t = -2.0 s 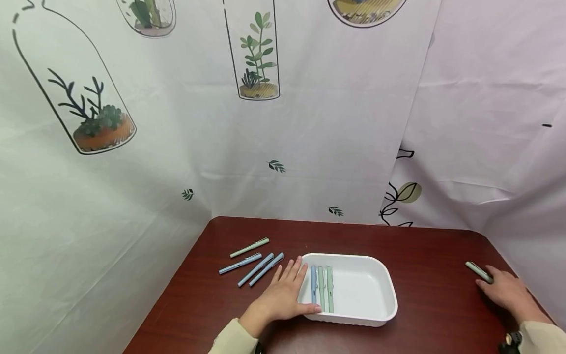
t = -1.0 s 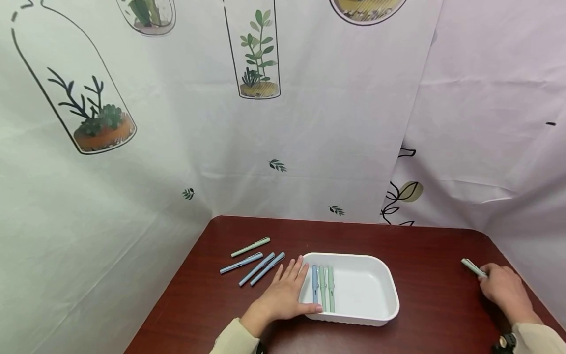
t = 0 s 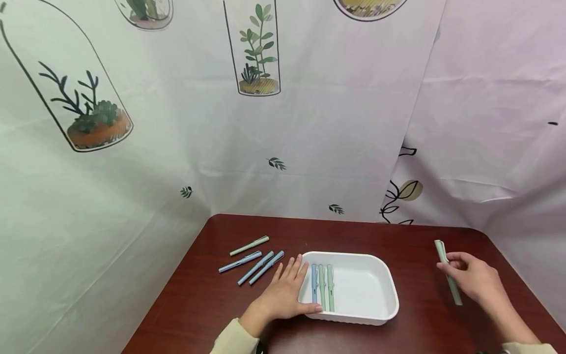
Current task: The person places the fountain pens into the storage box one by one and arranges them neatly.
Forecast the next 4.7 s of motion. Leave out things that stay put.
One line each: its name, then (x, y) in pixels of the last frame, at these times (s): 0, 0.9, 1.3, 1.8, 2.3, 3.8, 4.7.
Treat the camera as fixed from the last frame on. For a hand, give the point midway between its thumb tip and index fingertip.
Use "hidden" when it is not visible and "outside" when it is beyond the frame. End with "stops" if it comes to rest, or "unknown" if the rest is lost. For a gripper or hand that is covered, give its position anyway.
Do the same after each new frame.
light green fountain pen: (448, 272) (408, 278) (397, 279) (381, 279) (369, 280) (345, 284) (341, 287)
right hand: (445, 262) (404, 270) (392, 272) (377, 271) (364, 273) (340, 277) (336, 287)

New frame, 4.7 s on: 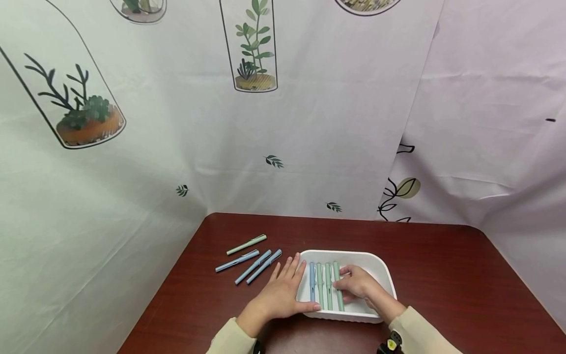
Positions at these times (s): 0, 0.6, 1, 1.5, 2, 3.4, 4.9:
right hand: (334, 285) (334, 287) (334, 286) (336, 284) (349, 271) (375, 285) (370, 292)

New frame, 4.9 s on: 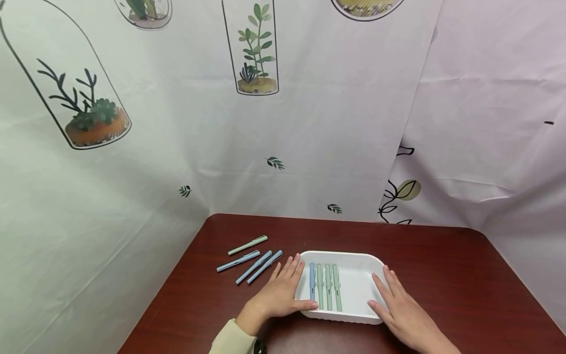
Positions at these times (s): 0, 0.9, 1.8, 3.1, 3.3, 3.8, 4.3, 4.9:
light blue fountain pen: (264, 267) (264, 267) (266, 268) (270, 275) (274, 273) (286, 271) (300, 270) (323, 277)
left hand: (307, 285) (274, 270) (266, 271) (269, 272) (273, 270) (285, 266) (299, 265) (322, 268)

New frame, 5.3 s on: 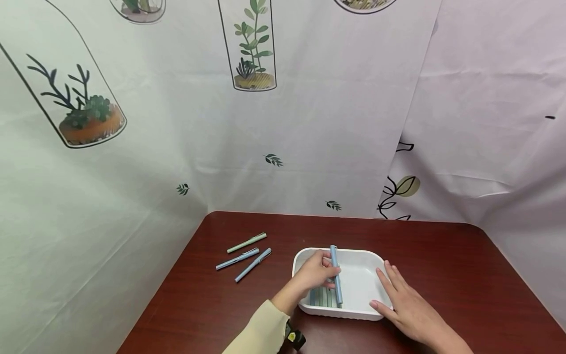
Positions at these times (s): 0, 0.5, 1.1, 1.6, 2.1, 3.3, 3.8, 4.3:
light blue fountain pen: (337, 274) (352, 280) (365, 286) stops
left hand: (336, 267) (351, 274) (365, 282) (372, 291) (364, 283) (326, 260) (300, 254) (278, 258)

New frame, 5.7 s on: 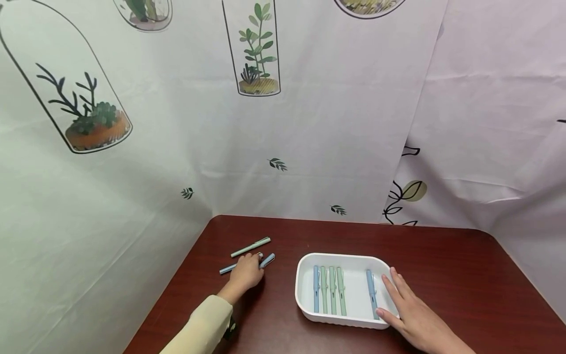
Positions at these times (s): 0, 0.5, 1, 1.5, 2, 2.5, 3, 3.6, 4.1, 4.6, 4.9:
light blue fountain pen: (256, 270) (258, 271) (267, 270) (278, 271) (291, 270) (304, 272) (321, 275) (334, 278) (345, 284) (356, 288) (358, 290)
left hand: (256, 268) (255, 271) (266, 270) (278, 271) (290, 270) (305, 271) (321, 275) (336, 277) (347, 285) (357, 289) (359, 293)

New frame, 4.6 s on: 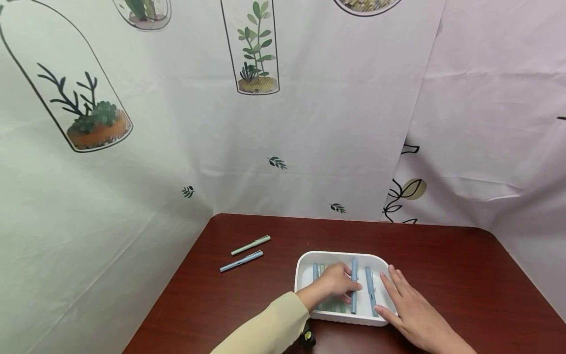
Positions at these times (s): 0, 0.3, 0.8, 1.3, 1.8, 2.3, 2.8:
light blue fountain pen: (355, 285) (357, 287) (363, 290) stops
left hand: (356, 287) (358, 291) (363, 299) (366, 298) (360, 290) (352, 277) (332, 267)

